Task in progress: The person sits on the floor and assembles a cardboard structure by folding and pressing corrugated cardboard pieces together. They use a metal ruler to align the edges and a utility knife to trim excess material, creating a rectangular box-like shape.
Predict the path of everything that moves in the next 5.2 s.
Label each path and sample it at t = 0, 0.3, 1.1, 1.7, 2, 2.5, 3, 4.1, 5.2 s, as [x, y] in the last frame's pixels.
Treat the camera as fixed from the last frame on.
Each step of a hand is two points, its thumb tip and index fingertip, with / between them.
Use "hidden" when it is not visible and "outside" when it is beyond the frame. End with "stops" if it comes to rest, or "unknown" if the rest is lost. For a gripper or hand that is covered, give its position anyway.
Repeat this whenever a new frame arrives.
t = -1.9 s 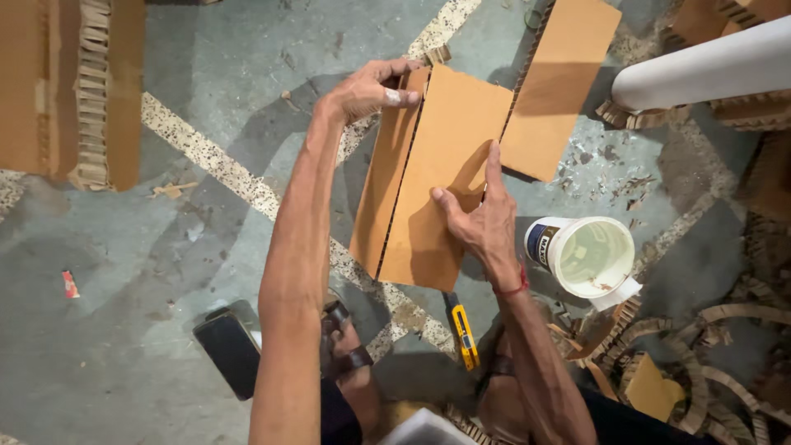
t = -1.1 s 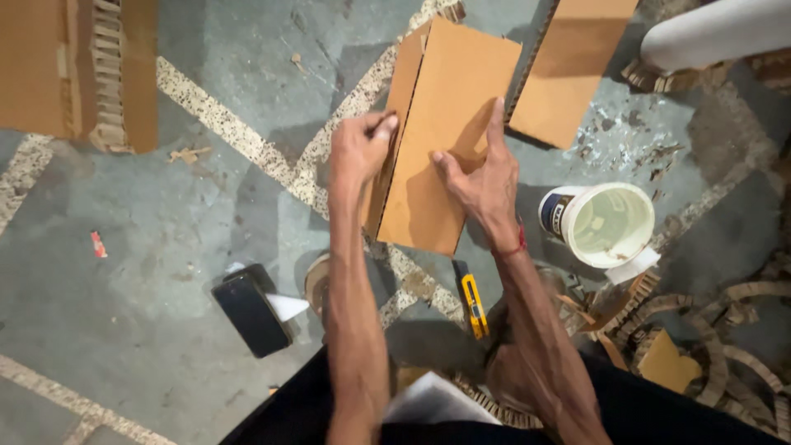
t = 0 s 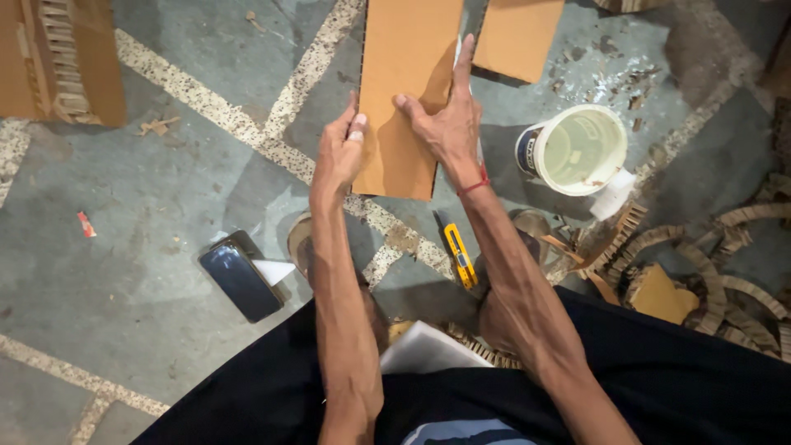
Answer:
folded rectangular cardboard box: [405, 84] [407, 64] [401, 69] [397, 72] [396, 69] [401, 73] [406, 71] [408, 62] [407, 64]
left hand: [360, 116]/[354, 93] [357, 103]/[350, 78] [358, 107]/[359, 83] [355, 108]/[354, 84] [354, 107]/[355, 85] [356, 110]/[356, 85] [359, 106]/[353, 80] [377, 37]/[366, 11] [378, 37]/[364, 6]
right hand: [404, 99]/[469, 35] [417, 116]/[441, 83] [430, 116]/[445, 89] [426, 133]/[440, 94] [423, 158]/[442, 92] [421, 191]/[446, 107] [428, 97]/[458, 55] [451, 36]/[459, 23] outside/[466, 8]

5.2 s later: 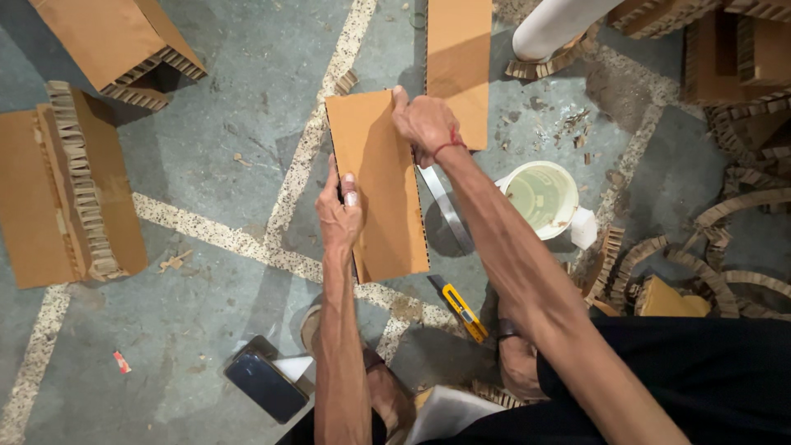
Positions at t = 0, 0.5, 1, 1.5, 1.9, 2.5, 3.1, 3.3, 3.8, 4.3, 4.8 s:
left hand: [348, 177]/[332, 154] [346, 177]/[331, 156] [346, 179]/[330, 158] [347, 179]/[332, 157] [349, 183]/[335, 161] [349, 183]/[335, 163] [351, 184]/[338, 162] [337, 194]/[343, 173] [359, 194]/[345, 170] [360, 193]/[356, 177] [367, 193]/[338, 167]
right hand: [400, 90]/[415, 129] [398, 126]/[417, 156] [397, 145]/[410, 140] [392, 105]/[410, 130] [407, 175]/[416, 173] [417, 231]/[424, 219] [424, 268]/[430, 242] [455, 197]/[436, 196] [418, 179]/[415, 169] stops

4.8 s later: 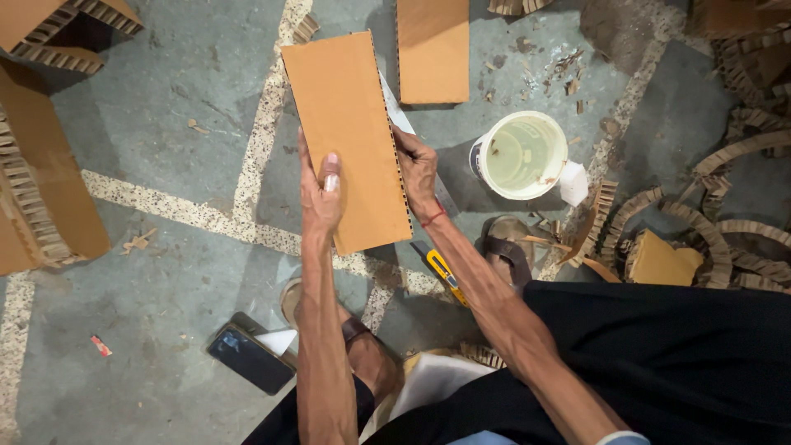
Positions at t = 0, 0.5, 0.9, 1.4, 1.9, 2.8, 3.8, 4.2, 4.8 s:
right hand: [390, 143]/[388, 124] [391, 146]/[389, 125] [394, 144]/[391, 126] [372, 176]/[383, 141] [372, 178]/[381, 143] [383, 165]/[381, 143] [375, 187]/[375, 149] stops

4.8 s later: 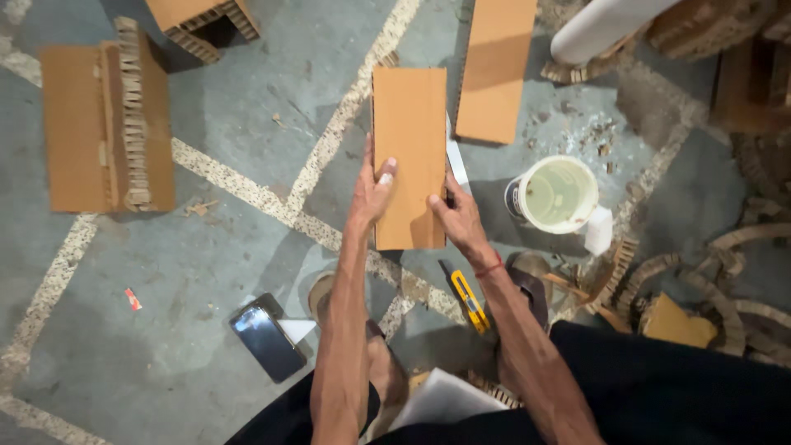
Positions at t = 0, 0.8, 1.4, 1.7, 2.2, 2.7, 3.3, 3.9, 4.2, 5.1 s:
folded rectangular cardboard box: [409, 158] [405, 147] [405, 141] [403, 143] [401, 144] stops
left hand: [391, 160]/[368, 135] [373, 86]/[361, 74] [361, 40]/[360, 29] [306, 42]/[307, 47] [381, 91]/[358, 63] [376, 73]/[353, 57] [374, 72]/[354, 56] [372, 69]/[355, 53] [371, 55]/[361, 57] [373, 79]/[357, 55]
right hand: [432, 198]/[434, 164] [426, 183]/[434, 151] [426, 178]/[436, 147] [426, 181]/[434, 148] [435, 142]/[443, 109] [429, 65]/[440, 51] stops

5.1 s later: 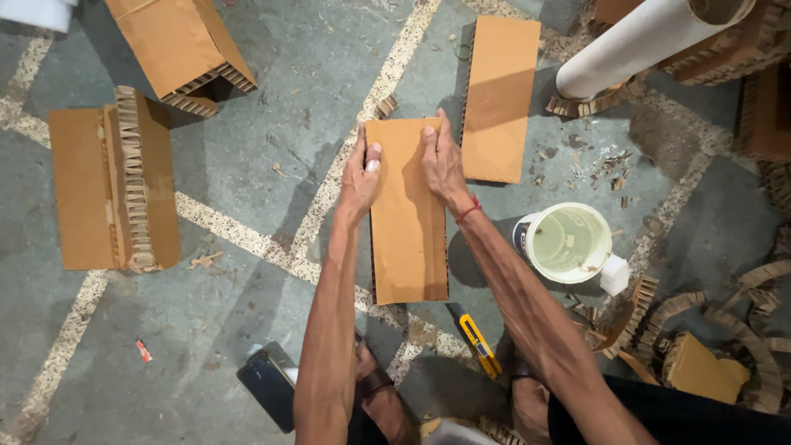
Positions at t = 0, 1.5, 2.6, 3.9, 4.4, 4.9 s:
folded rectangular cardboard box: [407, 210] [408, 214] [411, 207] [411, 194] stops
left hand: [376, 144]/[360, 118] [378, 182]/[363, 157] [382, 192]/[373, 168] stops
right hand: [430, 128]/[442, 110] [438, 210]/[441, 188] [437, 193]/[446, 176] [437, 181]/[441, 174] [440, 216]/[442, 201] [439, 242]/[442, 228]

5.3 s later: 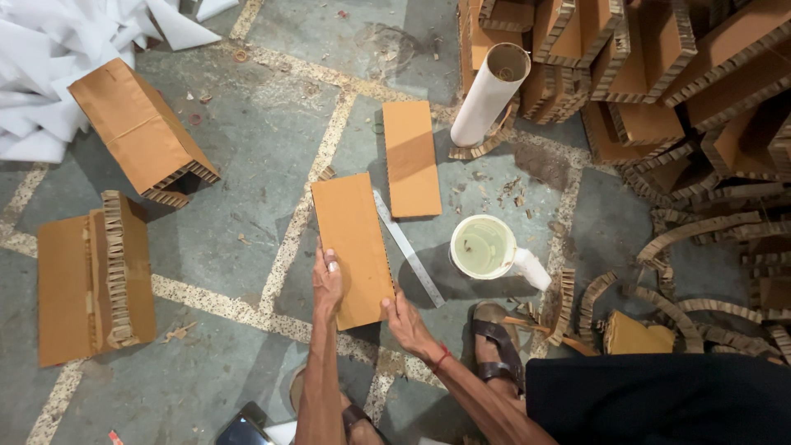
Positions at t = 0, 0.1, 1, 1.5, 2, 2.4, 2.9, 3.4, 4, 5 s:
right hand: [388, 300]/[392, 283] [389, 303]/[393, 281] [381, 291]/[383, 268] [380, 266]/[388, 245] [376, 246]/[383, 227] stops

